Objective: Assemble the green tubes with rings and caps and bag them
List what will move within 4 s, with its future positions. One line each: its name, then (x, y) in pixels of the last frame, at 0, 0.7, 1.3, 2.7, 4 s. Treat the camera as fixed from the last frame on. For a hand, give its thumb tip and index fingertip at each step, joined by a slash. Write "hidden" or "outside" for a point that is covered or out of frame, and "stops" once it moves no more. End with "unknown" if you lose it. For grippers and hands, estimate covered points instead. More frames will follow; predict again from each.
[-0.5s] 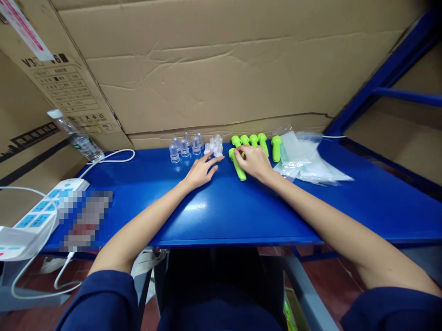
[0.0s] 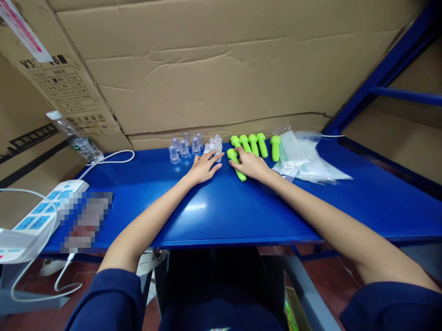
green plastic tube: (236, 164) (234, 165) (222, 161) (223, 164) (240, 156)
small white plastic insert: (207, 149) (207, 155) (202, 152) (207, 154) (234, 131)
left hand: (220, 165)/(224, 154) (213, 160)/(210, 147) (209, 154)/(202, 149) (214, 153)/(212, 151) (212, 154)/(211, 147)
right hand: (229, 161)/(234, 149) (228, 164)/(231, 152) (223, 166)/(217, 152) (222, 170)/(217, 161) (236, 148)/(230, 141)

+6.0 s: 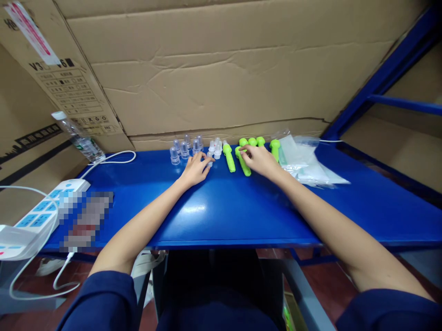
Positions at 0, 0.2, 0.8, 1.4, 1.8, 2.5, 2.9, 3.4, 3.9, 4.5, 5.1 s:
green plastic tube: (242, 161) (241, 162) (239, 163) (237, 162) (239, 162) (231, 149) (226, 154) (225, 157) (227, 156) (225, 157) (223, 163)
small white plastic insert: (210, 155) (209, 156) (207, 164) (205, 164) (205, 164) (203, 155) (205, 154) (202, 160) (206, 156) (203, 153) (205, 149)
left hand: (208, 167)/(214, 161) (208, 167)/(213, 161) (207, 166)/(211, 162) (207, 166)/(209, 159) (206, 167)/(208, 162) (203, 154)/(205, 157) (205, 152)/(205, 152) (213, 164)/(207, 155) (214, 162)/(207, 151) (210, 157)/(204, 148) (210, 154)/(203, 144)
right hand: (241, 153)/(238, 152) (239, 159)/(240, 152) (234, 165)/(239, 157) (235, 165)/(241, 157) (236, 164)/(242, 158) (234, 156)/(234, 142) (233, 158)/(230, 153) (233, 159)/(228, 154) (234, 160)/(232, 155) (229, 165)/(227, 159) (225, 173)/(230, 170)

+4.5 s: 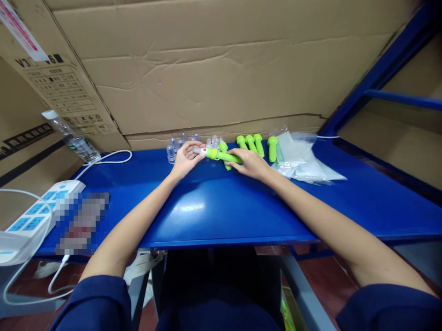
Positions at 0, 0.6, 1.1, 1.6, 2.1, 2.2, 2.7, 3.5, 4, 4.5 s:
green plastic tube: (222, 155) (220, 161) (229, 147) (237, 154) (232, 154) (231, 155) (235, 156) stops
green plastic tube: (242, 143) (242, 143) (242, 143) (242, 143) (242, 143) (242, 143) (244, 154) (229, 144) (237, 140) (246, 133)
small white plastic insert: (200, 151) (202, 147) (218, 124) (233, 136) (232, 139) stops
clear plastic cap: (171, 154) (171, 154) (171, 154) (171, 154) (171, 154) (171, 154) (174, 156) (181, 149) (182, 154) (181, 154)
left hand: (208, 155)/(201, 146) (207, 152)/(201, 143) (207, 151)/(204, 143) (179, 138)/(178, 137) (171, 146)/(172, 145) (172, 147)/(173, 146) (179, 151)/(175, 151) (188, 148)/(184, 151) (190, 155)/(178, 141) (214, 148)/(216, 141)
right hand: (227, 163)/(225, 156) (223, 171)/(227, 168) (226, 157)/(232, 156) (231, 157)/(240, 160) (231, 154)/(238, 160) (232, 151)/(239, 158) (244, 158)/(249, 157) (233, 152)/(235, 146) (238, 149)/(240, 145) (242, 145)/(243, 141)

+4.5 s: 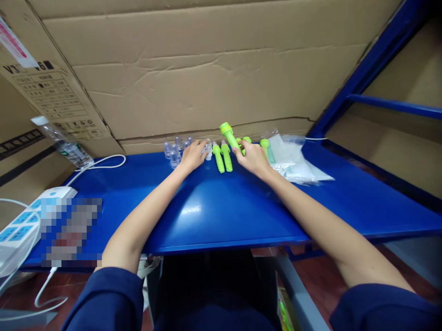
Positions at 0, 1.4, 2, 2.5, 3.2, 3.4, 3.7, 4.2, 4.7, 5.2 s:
green plastic tube: (231, 139) (216, 153) (213, 158) (213, 159) (212, 161) (214, 159) (213, 162) (213, 162) (212, 163) (216, 155)
small white plastic insert: hidden (196, 150) (194, 157) (193, 160) (193, 160) (194, 160) (193, 162) (193, 162) (192, 162) (198, 157)
left hand: (207, 152)/(209, 144) (192, 149)/(188, 146) (203, 162)/(203, 151) (204, 166)/(202, 156) (204, 164)/(202, 157) (206, 167)/(205, 156) (205, 168)/(204, 157) (205, 165)/(205, 157) (206, 164)/(205, 156) (206, 159)/(206, 154)
right hand: (234, 148)/(236, 145) (228, 156)/(224, 150) (226, 159)/(220, 154) (226, 161)/(219, 156) (226, 161)/(219, 156) (227, 160)/(221, 155) (226, 161)/(220, 157) (226, 163)/(220, 159) (226, 164)/(221, 159) (220, 159)/(222, 145)

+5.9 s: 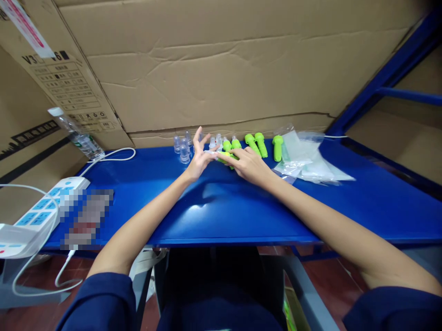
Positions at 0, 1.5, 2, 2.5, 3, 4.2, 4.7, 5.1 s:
green plastic tube: (229, 158) (240, 159) (239, 155) (247, 149) stops
green plastic tube: (252, 144) (252, 144) (252, 144) (254, 145) (263, 138) (234, 144) (232, 148) (230, 152)
small white plastic insert: (215, 154) (246, 132) (240, 139) stops
left hand: (216, 150)/(204, 125) (207, 142)/(213, 149) (208, 144)/(214, 153) (209, 148)/(215, 155) (216, 146)/(221, 137) (189, 136)/(188, 136) (190, 143)/(191, 146) (191, 143)/(192, 146)
right hand: (231, 160)/(215, 153) (244, 145)/(250, 136) (243, 145)/(246, 139) (251, 144)/(256, 141) (256, 138)/(265, 125) (239, 152)/(225, 140) (237, 159)/(222, 148) (230, 160)/(221, 150)

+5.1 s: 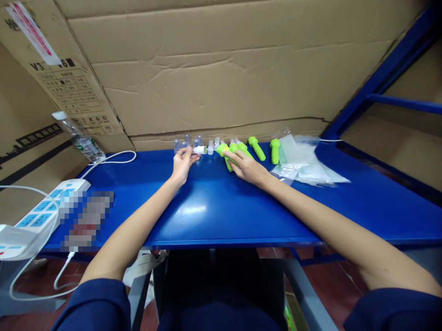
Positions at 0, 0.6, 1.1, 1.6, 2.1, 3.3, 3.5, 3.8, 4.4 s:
green plastic tube: (229, 154) (225, 159) (227, 159) (226, 165) (253, 147) (254, 157) stops
green plastic tube: (257, 149) (257, 149) (257, 149) (257, 149) hidden (258, 147) (259, 145) (259, 146) (237, 139)
small white plastic insert: (200, 150) (205, 152) (209, 156) (212, 155) (242, 128) (245, 142) (245, 142) (245, 142) hidden
small white plastic insert: (211, 148) (211, 148) (211, 148) (211, 148) (211, 148) hidden hidden hidden (200, 141)
left hand: (191, 146)/(192, 149) (199, 146)/(195, 148) (208, 156)/(204, 153) (212, 151)/(213, 147) (208, 152)/(211, 152) (211, 149)/(214, 138) (211, 147)/(213, 140) (214, 151)/(216, 141) (199, 140)/(197, 140)
right hand: (229, 163)/(220, 153) (226, 165)/(222, 155) (228, 164)/(221, 153) (225, 171)/(215, 152) (247, 147)/(248, 130) (259, 149)/(261, 145) (257, 151)/(261, 147) (257, 152)/(262, 146) (250, 146)/(247, 142)

